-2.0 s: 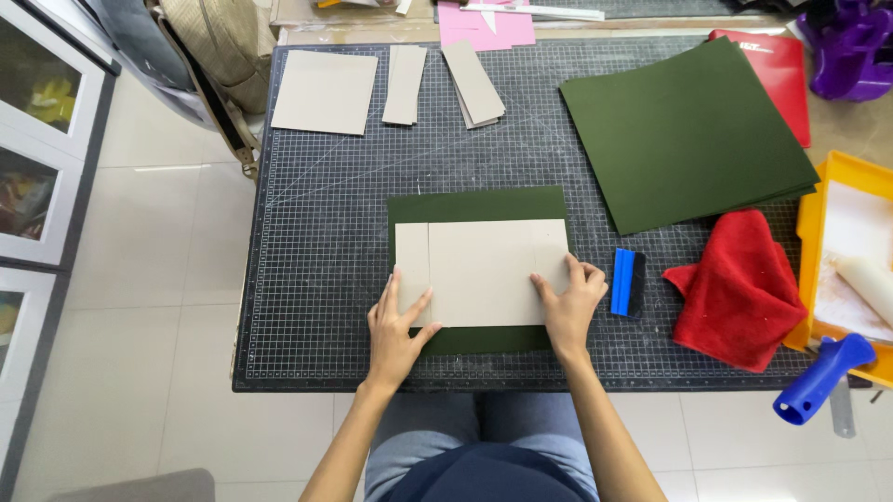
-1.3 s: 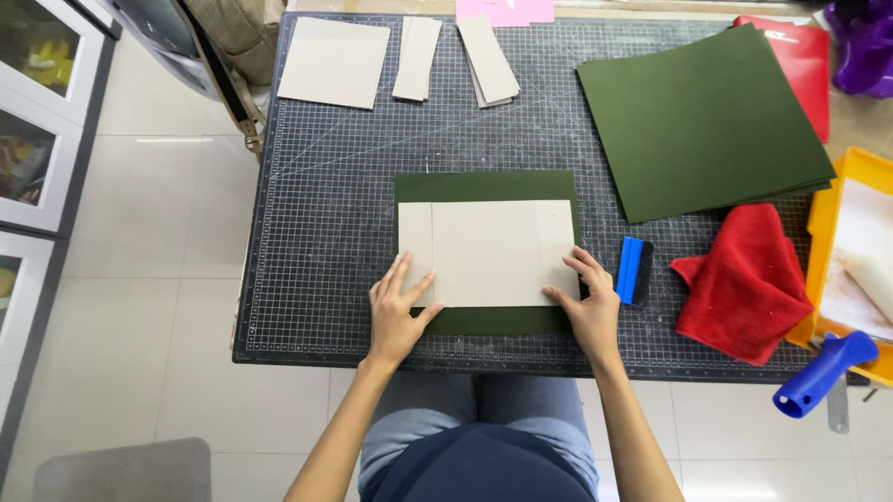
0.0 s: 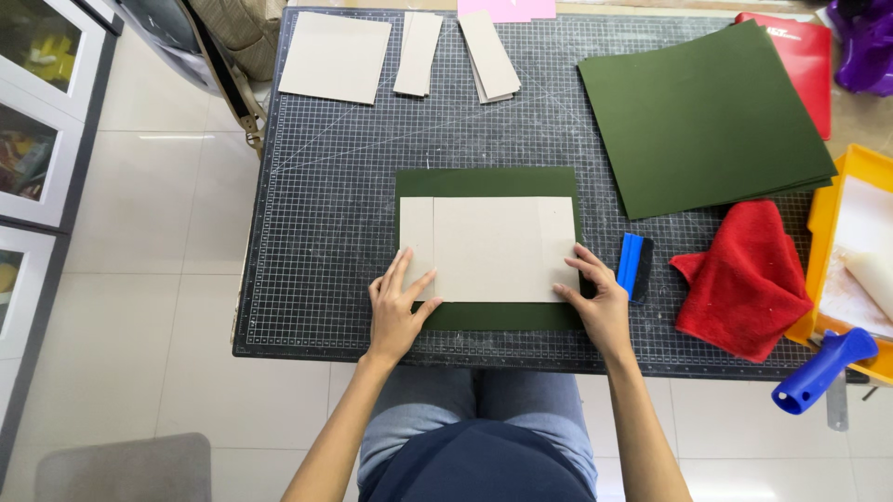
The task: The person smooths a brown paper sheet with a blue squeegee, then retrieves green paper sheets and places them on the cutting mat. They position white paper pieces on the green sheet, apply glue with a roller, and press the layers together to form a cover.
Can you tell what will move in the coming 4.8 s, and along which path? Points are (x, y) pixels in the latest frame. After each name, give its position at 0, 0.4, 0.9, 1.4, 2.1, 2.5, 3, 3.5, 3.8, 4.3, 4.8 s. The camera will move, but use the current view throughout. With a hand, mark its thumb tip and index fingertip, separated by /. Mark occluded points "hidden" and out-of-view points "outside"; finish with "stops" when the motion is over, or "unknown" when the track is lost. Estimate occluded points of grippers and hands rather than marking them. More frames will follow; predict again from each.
left hand: (441, 301)/(434, 274) (441, 300)/(436, 272) (441, 304)/(432, 271) (441, 308)/(431, 273) (440, 308)/(431, 275) (439, 307)/(432, 275) (439, 306)/(431, 275) (438, 303)/(433, 276) (439, 303)/(436, 275) (443, 310)/(434, 266) (447, 317)/(430, 254)

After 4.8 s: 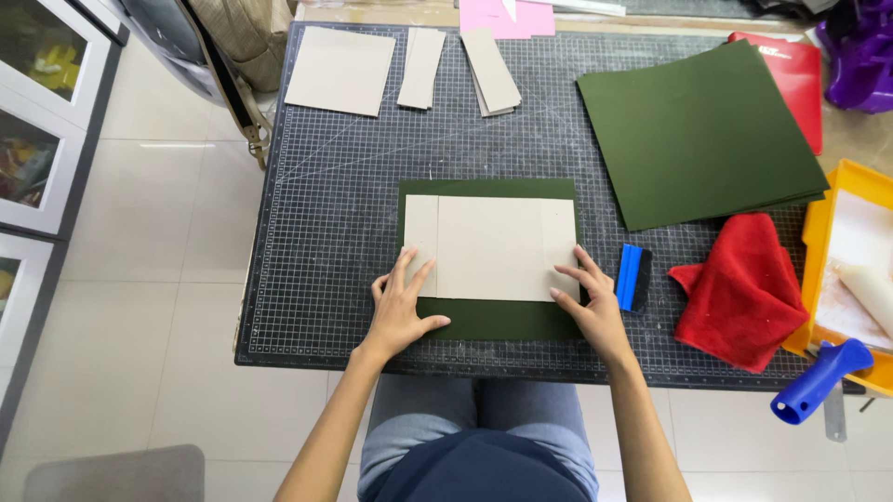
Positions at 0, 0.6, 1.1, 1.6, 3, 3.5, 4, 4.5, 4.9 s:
long pale board strip: (491, 70) (491, 70) (480, 62) (515, 306) (489, 320) stops
left hand: (447, 325)/(431, 262) (431, 294)/(425, 264) (405, 294)/(410, 279) (413, 291)/(428, 275) (436, 308)/(439, 285) (435, 308)/(440, 286) (437, 309)/(441, 287) (440, 302)/(425, 269) (441, 299)/(425, 270)
right hand: (553, 294)/(556, 269) (521, 180)/(529, 163) (487, 96)/(500, 79) (554, 336)/(538, 306) (537, 344)/(540, 324) (541, 340)/(542, 323) (543, 338)/(547, 320) (533, 310)/(557, 272) (535, 308)/(558, 269)

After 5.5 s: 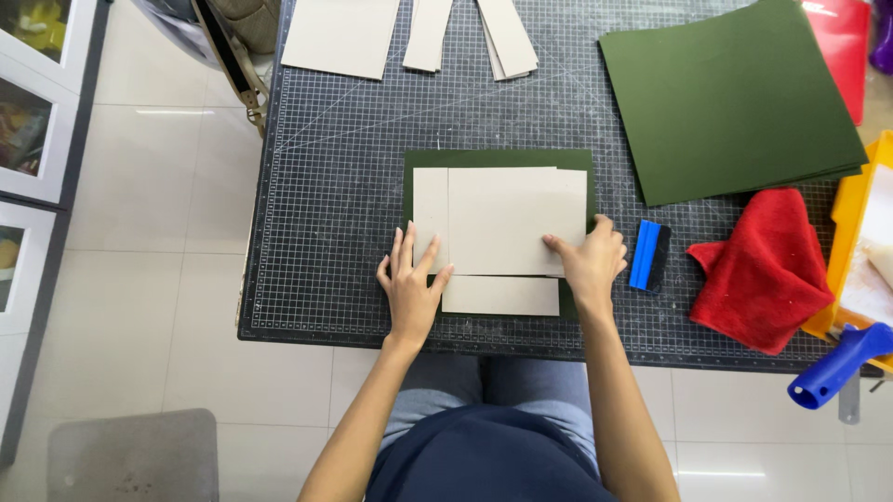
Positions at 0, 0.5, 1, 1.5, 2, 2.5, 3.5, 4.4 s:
short pale board strip: (569, 223) (597, 213) (578, 209) (578, 210) (578, 212) (576, 222) stops
right hand: (544, 237)/(595, 219) (590, 221)/(624, 197) (555, 213)/(610, 195) (554, 213)/(608, 198) (554, 213)/(608, 198) (553, 252)/(584, 231) (558, 265)/(580, 245) (546, 290)/(558, 253)

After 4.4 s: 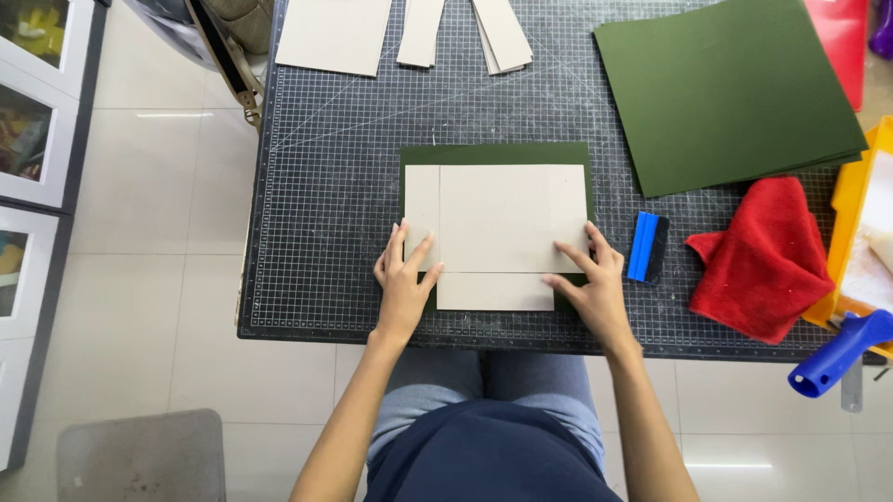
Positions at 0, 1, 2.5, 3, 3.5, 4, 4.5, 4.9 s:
left hand: (443, 267)/(431, 237) (442, 288)/(445, 256) stops
right hand: (542, 284)/(554, 247) (537, 318)/(539, 265) (539, 320)/(540, 266) (539, 320)/(539, 266) (542, 314)/(546, 259) (545, 241)/(590, 218) (563, 234)/(597, 195) (550, 222)/(595, 196)

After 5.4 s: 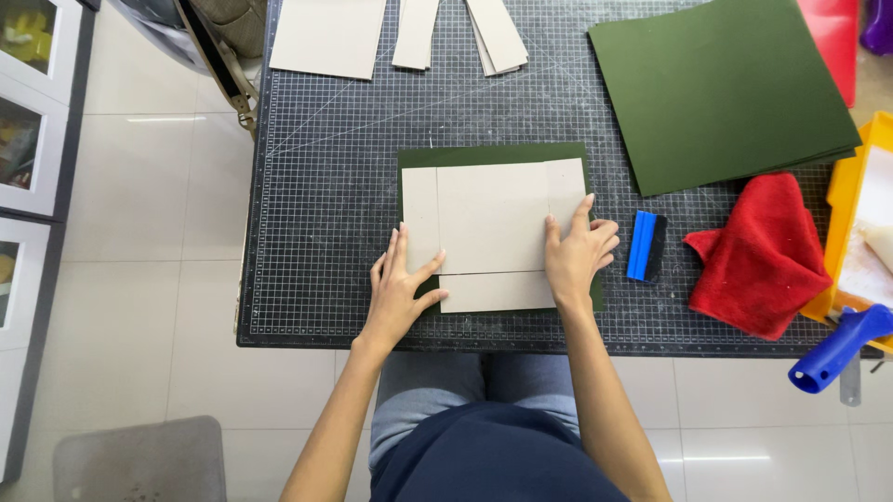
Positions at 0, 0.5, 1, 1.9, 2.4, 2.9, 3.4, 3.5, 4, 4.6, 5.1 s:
right hand: (546, 222)/(591, 200) (545, 222)/(590, 200) (545, 229)/(584, 205) (551, 266)/(571, 236) (550, 267)/(570, 237) (551, 267)/(569, 241) (549, 270)/(566, 242) (546, 275)/(564, 243) (539, 291)/(560, 241) (540, 293)/(572, 249) (550, 287)/(564, 277)

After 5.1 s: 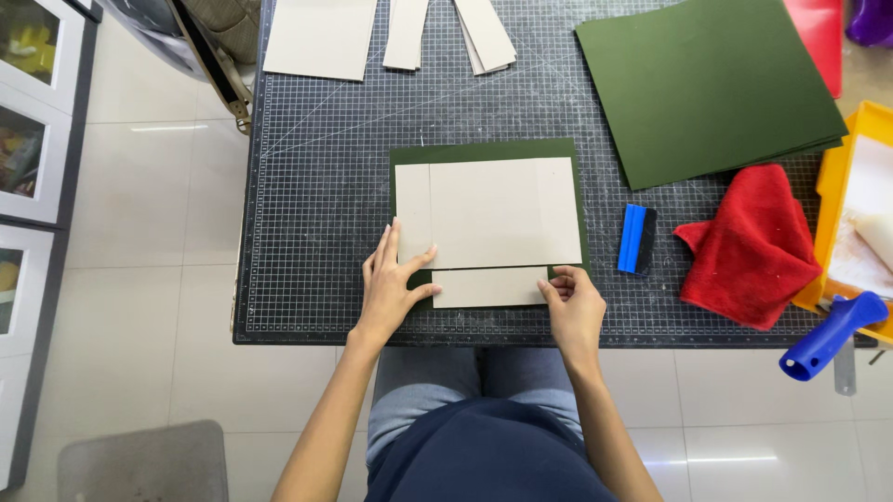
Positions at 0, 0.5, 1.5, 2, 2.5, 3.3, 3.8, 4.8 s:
long pale board strip: (491, 287) (489, 286) (490, 284) (491, 284) (492, 284) (495, 288) (559, 287) (654, 235)
blue-handled glue roller: (843, 323) (843, 323) (843, 323) (843, 323) (843, 323) (843, 323) (843, 323) outside
left hand: (440, 290)/(433, 251) (440, 287)/(431, 252) (442, 286)/(431, 250) (441, 285)/(432, 250) (444, 286)/(433, 249) (480, 262)/(471, 253) (476, 249)/(468, 248) (826, 317)/(854, 299)
right hand: (541, 281)/(556, 270) (542, 280)/(554, 270) (548, 279)/(556, 269) (553, 280)/(557, 270) (556, 278)/(560, 270) (498, 340)/(510, 285) (617, 312)/(614, 294) outside

